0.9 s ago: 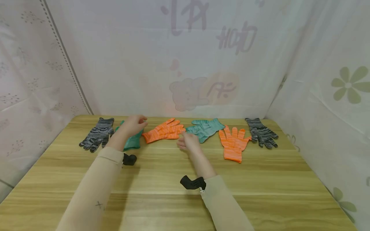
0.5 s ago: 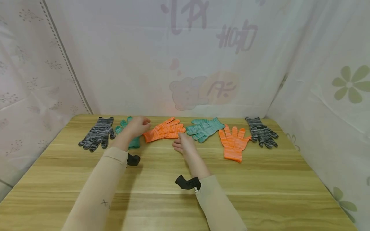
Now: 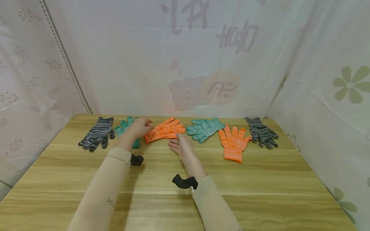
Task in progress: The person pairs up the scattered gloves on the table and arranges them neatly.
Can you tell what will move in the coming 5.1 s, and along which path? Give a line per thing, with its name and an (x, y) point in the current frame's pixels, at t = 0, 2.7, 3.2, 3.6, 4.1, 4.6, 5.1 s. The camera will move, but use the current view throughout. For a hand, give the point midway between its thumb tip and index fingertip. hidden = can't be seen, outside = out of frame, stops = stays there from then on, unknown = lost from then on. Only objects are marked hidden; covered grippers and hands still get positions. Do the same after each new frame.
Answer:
orange knit glove: (164, 130) (163, 133) (161, 134) (161, 135) (164, 137) (164, 140) (166, 141)

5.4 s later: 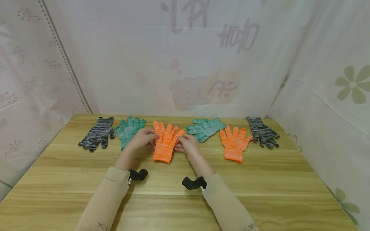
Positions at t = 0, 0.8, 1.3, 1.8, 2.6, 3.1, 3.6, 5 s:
orange knit glove: (166, 142) (168, 142) (170, 144) (173, 148) (171, 160) (169, 168) (168, 174) (166, 176)
left hand: (164, 137) (165, 137) (166, 140) (167, 143) (166, 154) (162, 162) (161, 169) (160, 174)
right hand: (184, 138) (187, 138) (191, 140) (192, 142) (192, 152) (188, 159) (187, 163) (189, 169)

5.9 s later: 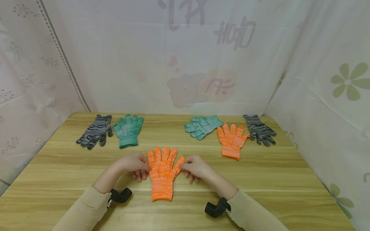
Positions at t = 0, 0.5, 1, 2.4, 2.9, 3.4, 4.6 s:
left hand: (156, 172) (156, 172) (156, 172) (167, 151) (178, 142) (188, 136) (211, 133)
right hand: (187, 169) (188, 170) (188, 170) (201, 152) (210, 145) (224, 137) (253, 130)

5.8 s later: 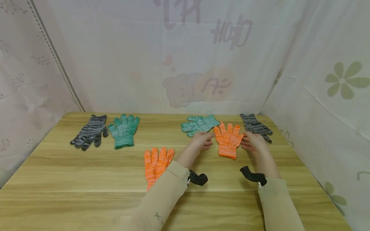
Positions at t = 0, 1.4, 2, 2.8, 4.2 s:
left hand: (218, 134) (224, 137) (225, 141) (224, 140) (224, 132)
right hand: (252, 132) (248, 135) (247, 137) (246, 136) (247, 128)

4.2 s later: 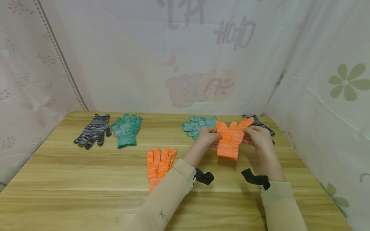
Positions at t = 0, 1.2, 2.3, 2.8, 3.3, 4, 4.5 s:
orange knit glove: (230, 139) (219, 137) (197, 143) (188, 147) (181, 149) (177, 150) (186, 144)
left hand: (226, 133) (213, 129) (190, 136) (183, 140) (176, 144) (173, 144) (177, 146)
right hand: (249, 128) (239, 128) (219, 135) (212, 138) (205, 141) (200, 140) (197, 138)

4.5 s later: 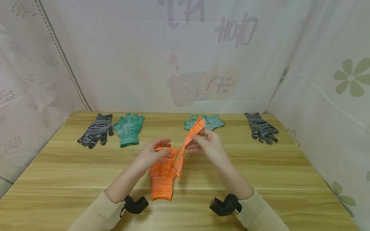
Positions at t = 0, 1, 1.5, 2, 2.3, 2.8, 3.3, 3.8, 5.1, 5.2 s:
orange knit glove: (187, 142) (184, 143) (182, 144) (180, 148) (178, 146) (176, 148) (171, 161) (169, 169) (165, 171) (165, 171)
left hand: (178, 145) (185, 155) (183, 158) (180, 150) (177, 147) (176, 149) (173, 164) (166, 178) (161, 182) (161, 182)
right hand: (198, 136) (194, 139) (195, 138) (200, 140) (200, 140) (198, 137) (194, 140) (186, 145) (182, 150) (182, 151)

